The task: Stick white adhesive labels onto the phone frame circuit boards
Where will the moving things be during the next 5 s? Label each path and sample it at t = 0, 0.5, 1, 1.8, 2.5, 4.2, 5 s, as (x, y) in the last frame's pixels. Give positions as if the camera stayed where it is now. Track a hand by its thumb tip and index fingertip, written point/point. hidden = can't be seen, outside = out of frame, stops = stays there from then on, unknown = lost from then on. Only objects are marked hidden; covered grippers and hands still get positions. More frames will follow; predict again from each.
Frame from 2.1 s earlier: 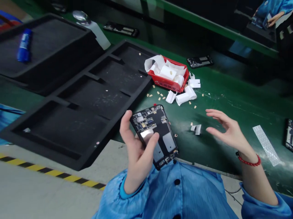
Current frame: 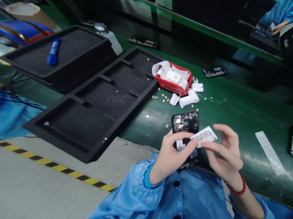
black phone frame with circuit board: (186, 140) (190, 136) (193, 133) (189, 133) hidden (213, 138) (221, 138)
small white label sheet: (204, 137) (202, 141) (201, 141) (201, 131) (192, 121) stops
left hand: (196, 139)/(198, 138) (199, 140)/(201, 137) (197, 139)/(203, 139) (193, 127)/(196, 126) unknown
right hand: (208, 144)/(203, 144) (208, 138)/(204, 133) (207, 137)/(204, 136) (211, 137)/(213, 142) (204, 139)/(208, 144) (217, 145)/(219, 146) (207, 145)/(206, 149)

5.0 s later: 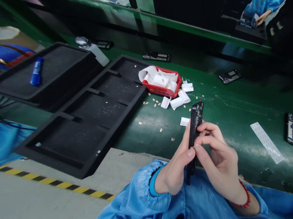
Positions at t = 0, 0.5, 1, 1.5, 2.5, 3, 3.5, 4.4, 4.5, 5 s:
black phone frame with circuit board: (194, 141) (204, 141) (211, 106) (226, 66) stops
black phone frame with circuit board: (229, 77) (229, 77) (229, 77) (221, 105) (203, 162) (212, 141) (186, 111) (135, 110) (137, 109) (139, 100)
left hand: (192, 147)/(201, 117) (181, 144)/(198, 131) (191, 111)/(190, 103) (189, 106)/(185, 102) (204, 136)/(200, 121) (198, 126)/(201, 129) (183, 110)/(193, 114) (129, 95)/(131, 90) (132, 93)/(134, 90) (138, 88)/(137, 85)
right hand: (194, 146)/(192, 150) (200, 148)/(192, 144) (207, 118)/(210, 103) (226, 72)/(235, 72) (224, 144)/(222, 130) (205, 126)/(202, 127) (189, 109)/(187, 110) (154, 68)/(157, 71) (156, 67)/(159, 71) (153, 66)/(158, 67)

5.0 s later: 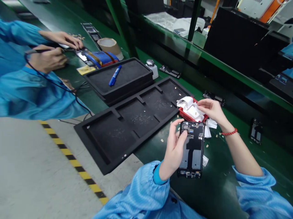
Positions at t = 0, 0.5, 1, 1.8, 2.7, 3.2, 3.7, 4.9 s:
black phone frame with circuit board: (191, 150) (198, 150) (201, 147) (202, 146) (203, 148) (200, 147) hidden (198, 162)
left hand: (187, 130)/(183, 122) (195, 138)/(192, 125) (196, 142)/(191, 126) (200, 140)/(195, 125) (201, 139)/(195, 124) (197, 134)/(192, 121) unknown
right hand: (197, 106)/(199, 106) (201, 141)/(202, 141) (201, 142)/(202, 143) (203, 140)/(203, 142) (204, 141)/(207, 139) (205, 133)/(210, 133) (203, 159)/(204, 151) (215, 165)/(215, 162)

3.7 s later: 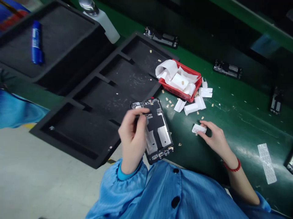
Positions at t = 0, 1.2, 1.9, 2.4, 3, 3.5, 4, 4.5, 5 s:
small white label sheet: (199, 129) (200, 142) (200, 139) (200, 139) (183, 128) (183, 119) (171, 124) stops
black phone frame with circuit board: hidden (193, 139) (192, 139) (191, 140) (176, 137) (175, 117) (190, 148) (199, 156) (200, 146)
right hand: (198, 132)/(199, 124) (209, 140)/(209, 139) (213, 140)/(212, 143) (213, 138)/(211, 142) (206, 123)/(204, 126) (205, 114)/(203, 117) (204, 117)/(201, 119) (204, 119)/(202, 123) (204, 125)/(203, 132)

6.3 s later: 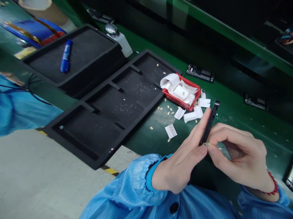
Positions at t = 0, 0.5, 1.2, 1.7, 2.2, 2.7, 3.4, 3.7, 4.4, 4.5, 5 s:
black phone frame with circuit board: (207, 129) (208, 130) (205, 139) (200, 125) (217, 132) (212, 124) (215, 116) (184, 108) (135, 122) (132, 126) (132, 119)
black phone frame with circuit board: (256, 102) (256, 102) (256, 102) (256, 102) (256, 102) (256, 102) (256, 102) (278, 107) (267, 115) (239, 127) (218, 134)
left hand: (207, 142)/(208, 112) (206, 142)/(208, 111) (208, 139)/(212, 115) (205, 131)/(192, 113) (217, 125)/(206, 113) (216, 119)/(211, 110) (190, 119)/(190, 112) (148, 118)/(154, 107) (137, 123)/(146, 104) (140, 124)/(152, 108) (145, 120)/(159, 103)
right hand: (205, 146)/(213, 154) (208, 149)/(213, 157) (212, 139)/(213, 146) (202, 154)/(207, 161) (226, 134)/(222, 138) (262, 113)/(257, 114) (269, 115)/(278, 97) (273, 115)/(277, 102) (261, 127)/(278, 109) (241, 138)/(251, 119) (188, 93)/(190, 97)

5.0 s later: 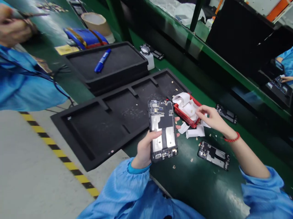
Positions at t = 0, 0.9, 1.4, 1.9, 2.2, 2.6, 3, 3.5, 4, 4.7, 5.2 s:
black phone frame with circuit board: (163, 130) (161, 139) (164, 142) (199, 154) (216, 158) (239, 159) (261, 159) (291, 160) stops
black phone frame with circuit board: (227, 114) (227, 114) (227, 114) (227, 114) (227, 114) (227, 114) (248, 125) (224, 142) (213, 148) (210, 146) (196, 150)
left hand: (163, 131)/(173, 117) (167, 141)/(177, 127) (164, 139)/(182, 131) (190, 146)/(206, 143) (205, 149)/(215, 144) (212, 149)/(214, 146) (209, 149)/(209, 145) (207, 140)/(203, 128) (198, 146)/(202, 151) (199, 147)/(203, 151) (182, 138)/(185, 131)
right hand: (197, 113)/(197, 116) (194, 104)/(194, 103) (194, 102)/(198, 109) (201, 169)/(207, 179) (215, 173)/(215, 182) unknown

